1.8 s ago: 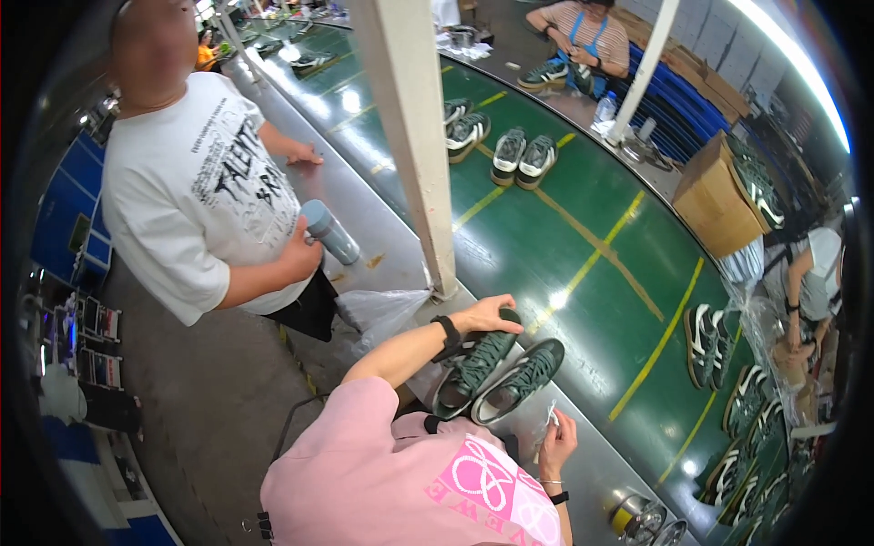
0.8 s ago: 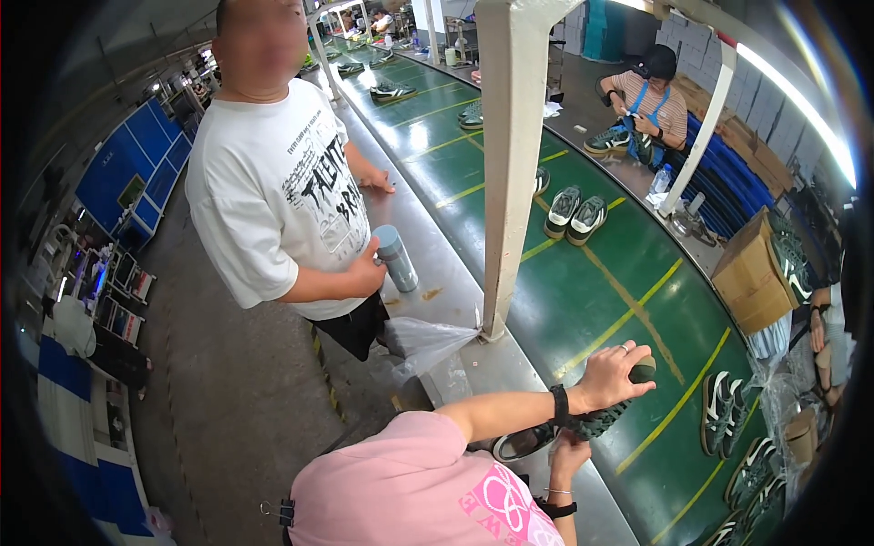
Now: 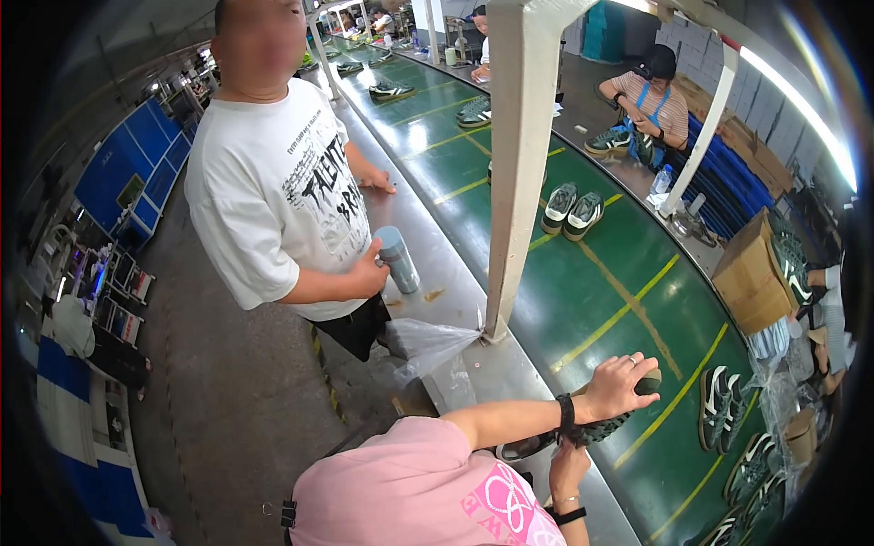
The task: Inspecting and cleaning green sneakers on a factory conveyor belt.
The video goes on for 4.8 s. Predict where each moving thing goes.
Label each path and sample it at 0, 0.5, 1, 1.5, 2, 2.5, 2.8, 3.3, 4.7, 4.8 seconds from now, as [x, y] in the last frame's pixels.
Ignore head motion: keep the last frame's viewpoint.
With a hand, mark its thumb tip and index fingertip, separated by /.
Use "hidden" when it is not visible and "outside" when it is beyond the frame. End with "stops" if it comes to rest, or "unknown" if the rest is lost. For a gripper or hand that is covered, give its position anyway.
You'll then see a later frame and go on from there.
green sneaker with white stripes: [608, 415] [610, 412] [613, 418] [611, 422] [610, 420] [621, 412] [612, 412] [612, 393] [525, 401] [525, 402]
green sneaker with white stripes: [530, 444] [530, 444] [530, 444] [530, 444] [530, 444] [530, 444] [530, 444] [530, 444] [568, 430] [569, 431]
small white cleaning cloth: hidden hidden hidden hidden [556, 451] [559, 450] [561, 450] [565, 449] [569, 514] [569, 514]
left hand: [653, 394]/[654, 363] [652, 391]/[650, 359] [658, 402]/[661, 372] [657, 411]/[664, 378] [656, 402]/[659, 371] [660, 404]/[660, 381] [653, 397]/[656, 371] [647, 366]/[646, 337] [509, 414]/[523, 395] [509, 415]/[517, 401]
right hand: [563, 444]/[563, 439] [571, 433]/[571, 429] [561, 445]/[561, 443] [562, 450]/[560, 452] [570, 442]/[570, 440] [559, 435]/[558, 435] [553, 442]/[554, 437] [562, 465]/[563, 451] [550, 439]/[557, 435] [549, 444]/[556, 438]

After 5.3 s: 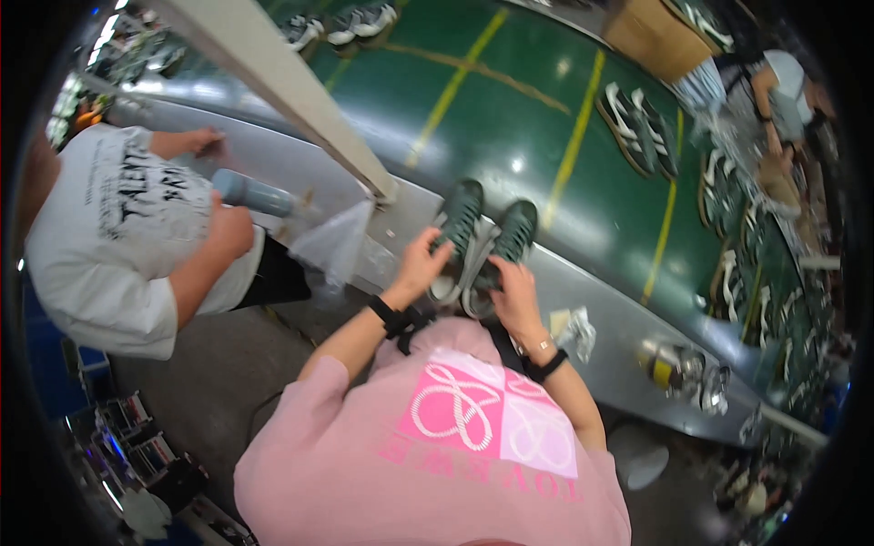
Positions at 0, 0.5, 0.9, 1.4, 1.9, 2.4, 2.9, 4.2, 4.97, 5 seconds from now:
green sneaker with white stripes: [456, 238] [453, 236] [455, 234] [457, 235] [459, 234] [458, 234] [463, 233] [479, 227] [452, 233] [452, 233]
green sneaker with white stripes: [501, 257] [493, 260] [497, 257] [495, 256] [497, 260] [497, 258] [505, 252] [526, 239] [504, 250] [502, 248]
left hand: [450, 247]/[446, 240] [456, 283]/[446, 257] [465, 293]/[460, 265] [471, 290]/[463, 271] [468, 285]/[464, 275] [452, 270]/[444, 253] [452, 269]/[440, 231] [458, 203]/[457, 206] [435, 204]/[448, 222] [415, 188]/[447, 203]
right hand: [497, 289]/[492, 265] [509, 281]/[506, 260] [504, 292]/[513, 275] [481, 296]/[492, 283] [488, 300]/[492, 278] [492, 293]/[491, 284] [506, 290]/[514, 263] [546, 224]/[541, 220] [519, 270]/[530, 242] [519, 271]/[530, 242]

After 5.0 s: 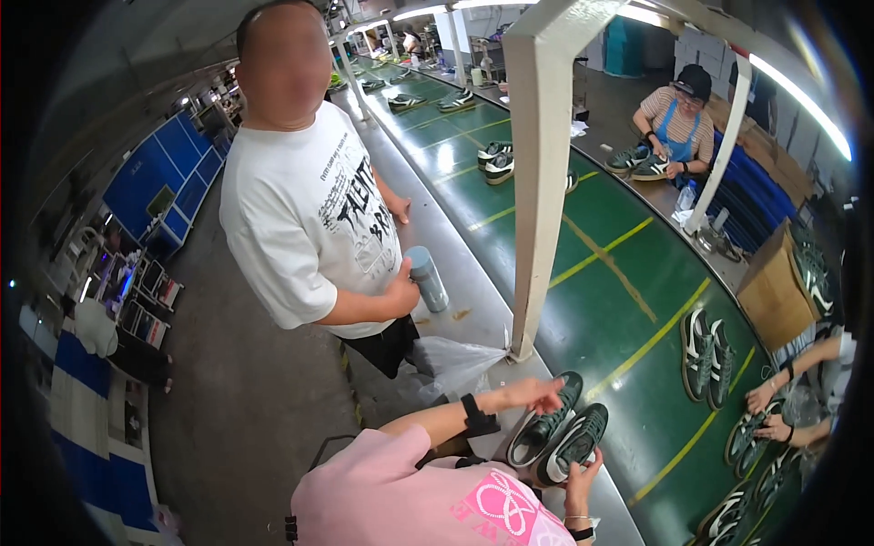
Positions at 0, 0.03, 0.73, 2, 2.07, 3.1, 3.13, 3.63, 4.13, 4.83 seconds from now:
green sneaker with white stripes: [575, 444] [575, 442] [579, 441] [563, 500] [560, 499] [554, 507] [554, 508] [560, 504] [553, 517] [563, 512]
small white cleaning cloth: hidden hidden hidden [586, 522] [586, 521] [612, 515] [611, 515] [607, 509] [575, 511] [587, 513]
left hand: [556, 386]/[553, 402] [553, 368]/[563, 389] [566, 449]/[595, 435] [540, 502]/[563, 501] [540, 502]/[563, 501] [536, 515]/[554, 509] [535, 516]/[553, 510] [541, 517]/[560, 509] [544, 531]/[572, 526] [540, 527]/[573, 520]
right hand: [574, 464]/[596, 448] [574, 465]/[596, 448] [582, 463]/[601, 445] [569, 524]/[587, 514] [571, 525]/[584, 514] [592, 526]/[592, 515] [590, 524]/[591, 512] [579, 524]/[595, 508] [578, 523]/[580, 511] [574, 532]/[576, 523]

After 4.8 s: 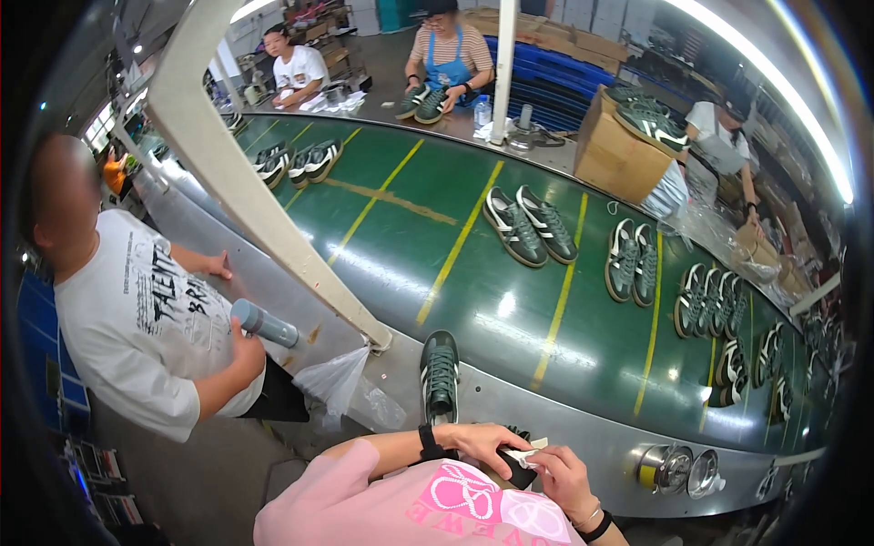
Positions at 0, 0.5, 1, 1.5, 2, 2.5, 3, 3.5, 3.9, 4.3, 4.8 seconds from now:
green sneaker with white stripes: [440, 382] [440, 382] [440, 382] [440, 382] [440, 382] [440, 382] [430, 366] [405, 220] [378, 189] stops
green sneaker with white stripes: [515, 457] [477, 451] [469, 459] [471, 457] [478, 454] [463, 387] [468, 383] [435, 232] [405, 181] stops
green sneaker with white stripes: [513, 227] [513, 227] [513, 227] [513, 227] [513, 227] [513, 227] [513, 227] [513, 227] [513, 227] [460, 232] [503, 253]
green sneaker with white stripes: [546, 224] [546, 224] [546, 224] [546, 224] [546, 224] [546, 224] [546, 224] [546, 224] [546, 224] [499, 218] [508, 289]
small white cleaning cloth: [526, 456] [529, 450] [500, 447] [500, 445] [516, 439] [535, 449] [533, 438] [549, 423] [550, 408] [557, 409] [567, 420]
left hand: [504, 482]/[533, 456] [461, 470]/[492, 438] [457, 466]/[485, 439] [457, 461]/[485, 435] [465, 457]/[486, 438] [443, 444]/[455, 430] [454, 436]/[451, 417] [442, 255]/[432, 237] [474, 198]/[470, 178] [478, 208]/[477, 203] [512, 275]/[517, 273]
right hand: [539, 468]/[533, 461] [531, 456]/[529, 445] [506, 455]/[501, 448] [504, 454]/[497, 447] [519, 448]/[515, 440] [535, 448]/[535, 441] [533, 440]/[534, 434] [548, 426]/[550, 420] [547, 410]/[549, 402] [553, 410]/[555, 404] [568, 421]/[570, 412]

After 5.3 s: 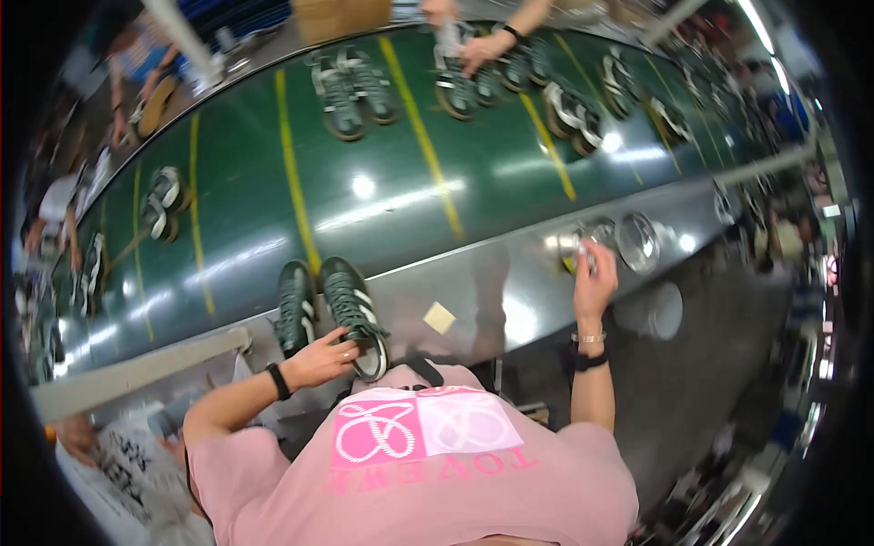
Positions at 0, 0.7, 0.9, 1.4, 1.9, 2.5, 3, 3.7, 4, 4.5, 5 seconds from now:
green sneaker with white stripes: [354, 317] [356, 320] [366, 312] [333, 277] [352, 304] [348, 298] [351, 300] [348, 300] [346, 301] [340, 297] [352, 299]
small white cleaning cloth: [586, 255] [622, 244] [628, 247] [459, 285] hidden hidden hidden hidden hidden hidden hidden
left hand: [339, 369]/[345, 367] [353, 263]/[333, 258] [361, 256]/[349, 248] [322, 225]/[294, 219] [359, 246]/[327, 237] [354, 243]/[319, 234] [360, 241]/[326, 233] [352, 236]/[320, 230] [355, 239]/[322, 232] [349, 235]/[318, 231] [368, 239]/[333, 230]
right hand: [583, 254]/[587, 244] [624, 249]/[627, 244] [630, 247]/[632, 242] [469, 286]/[465, 278] [391, 306]/[391, 303] [393, 308]/[386, 302] [397, 309]/[394, 303] [395, 303]/[395, 302] [397, 311]/[401, 308] [392, 300]/[389, 299] [401, 312]/[402, 312]

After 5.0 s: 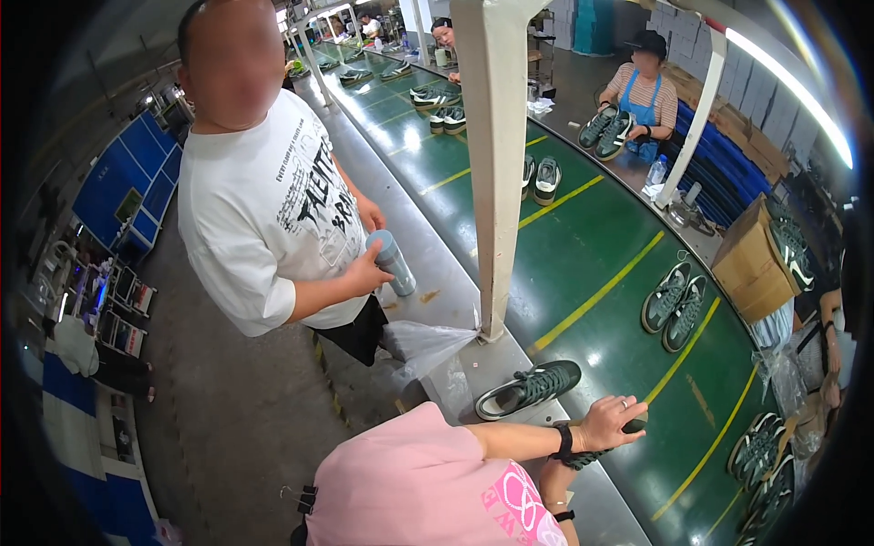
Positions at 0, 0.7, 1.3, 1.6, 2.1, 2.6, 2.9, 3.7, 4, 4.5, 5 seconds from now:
green sneaker with white stripes: [601, 441] [601, 432] [565, 466] stops
green sneaker with white stripes: [529, 390] [529, 390] [529, 390] [541, 400] [564, 423] [652, 413] [636, 420] [642, 443] [646, 441] [649, 436] [651, 414]
small white cleaning cloth: hidden [559, 480] [594, 500] [592, 497] [583, 500] [596, 474] hidden hidden hidden hidden hidden
left hand: [640, 430]/[644, 404] [648, 410]/[648, 386] [588, 397]/[589, 378] [577, 399]/[574, 374] [600, 407]/[610, 388] [666, 389]/[668, 353] [652, 387]/[660, 354] [659, 409]/[668, 382] [664, 407]/[671, 378] [664, 408]/[671, 380] [657, 405]/[665, 371]
right hand: [548, 463]/[549, 464] [564, 481]/[565, 473] [601, 497]/[607, 490] [609, 489]/[605, 487] [590, 494]/[593, 480] [593, 480]/[605, 467] [555, 438]/[559, 432] [560, 427]/[569, 420] [564, 429]/[570, 424] [568, 442]/[571, 438] [558, 443]/[563, 438]

